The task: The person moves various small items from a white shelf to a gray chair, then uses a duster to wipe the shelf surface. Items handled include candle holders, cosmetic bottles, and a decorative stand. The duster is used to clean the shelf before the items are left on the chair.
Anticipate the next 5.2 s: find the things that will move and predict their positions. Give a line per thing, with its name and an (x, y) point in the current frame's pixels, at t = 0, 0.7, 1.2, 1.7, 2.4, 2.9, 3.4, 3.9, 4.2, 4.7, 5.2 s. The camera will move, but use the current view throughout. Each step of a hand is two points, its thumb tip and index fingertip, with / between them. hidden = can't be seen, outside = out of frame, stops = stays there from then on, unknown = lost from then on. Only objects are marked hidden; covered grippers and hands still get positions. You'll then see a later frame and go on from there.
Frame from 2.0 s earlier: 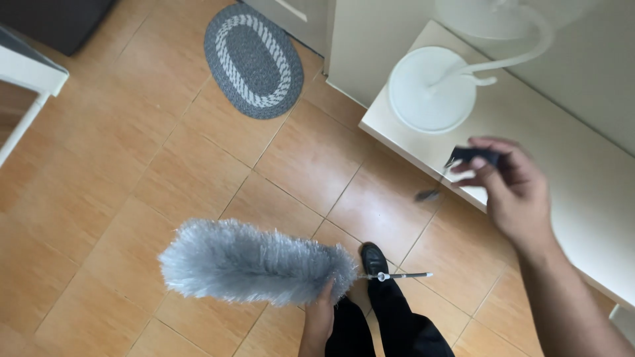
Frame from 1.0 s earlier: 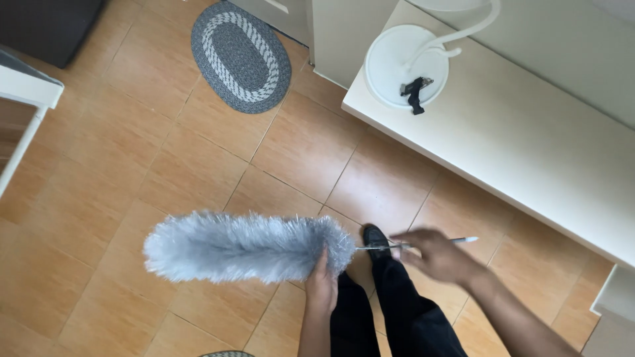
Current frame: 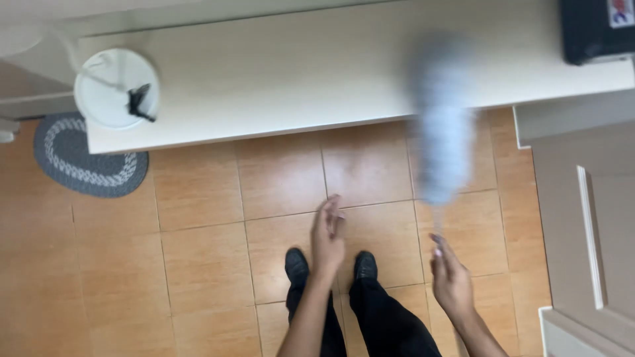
gray fluffy duster: (443, 134) (594, 175) (515, 117) (557, 117) (549, 140) (348, 144) (153, 162) (135, 160) (335, 148) (610, 297) outside
left hand: (341, 216)/(335, 197) (384, 119)/(379, 94) (378, 133)/(376, 99) (379, 141)/(374, 99) (386, 143)/(383, 108) (273, 184)/(265, 169) (177, 194)/(176, 185) (156, 208)/(160, 199) (201, 222)/(206, 214) (523, 318)/(509, 305) outside
right hand: (444, 250)/(443, 235) (469, 204)/(460, 195) (421, 195)/(417, 191) (486, 206)/(478, 204) (528, 200)/(518, 188) (384, 198)/(374, 179) (211, 201)/(199, 189) (176, 214)/(164, 202) (371, 230)/(361, 197) outside outside

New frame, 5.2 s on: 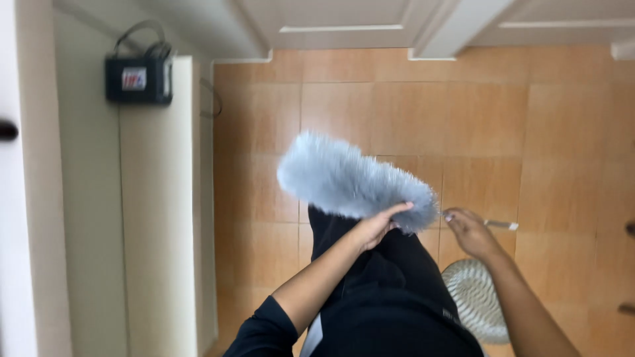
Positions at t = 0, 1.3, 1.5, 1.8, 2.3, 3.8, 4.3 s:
gray fluffy duster: (365, 186) outside outside outside outside outside outside
left hand: (405, 203)/(411, 200) outside outside outside outside outside outside
right hand: (447, 219)/(444, 213) outside outside outside outside outside outside

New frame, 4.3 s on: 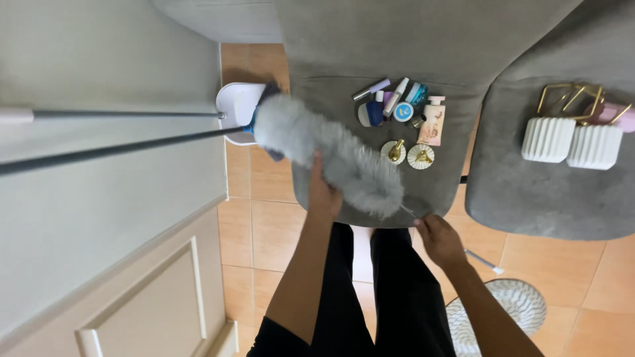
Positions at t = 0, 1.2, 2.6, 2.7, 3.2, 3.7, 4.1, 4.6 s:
gray fluffy duster: (335, 157) (317, 124) (330, 117) stops
left hand: (321, 154)/(331, 147) (341, 137)/(339, 132) (366, 167)/(382, 155) (366, 176)/(384, 159) (388, 270)/(401, 225) unknown
right hand: (416, 222)/(426, 227) (378, 208)/(377, 221) (397, 188)/(405, 190) (399, 188)/(408, 185) (487, 316)/(519, 292) unknown

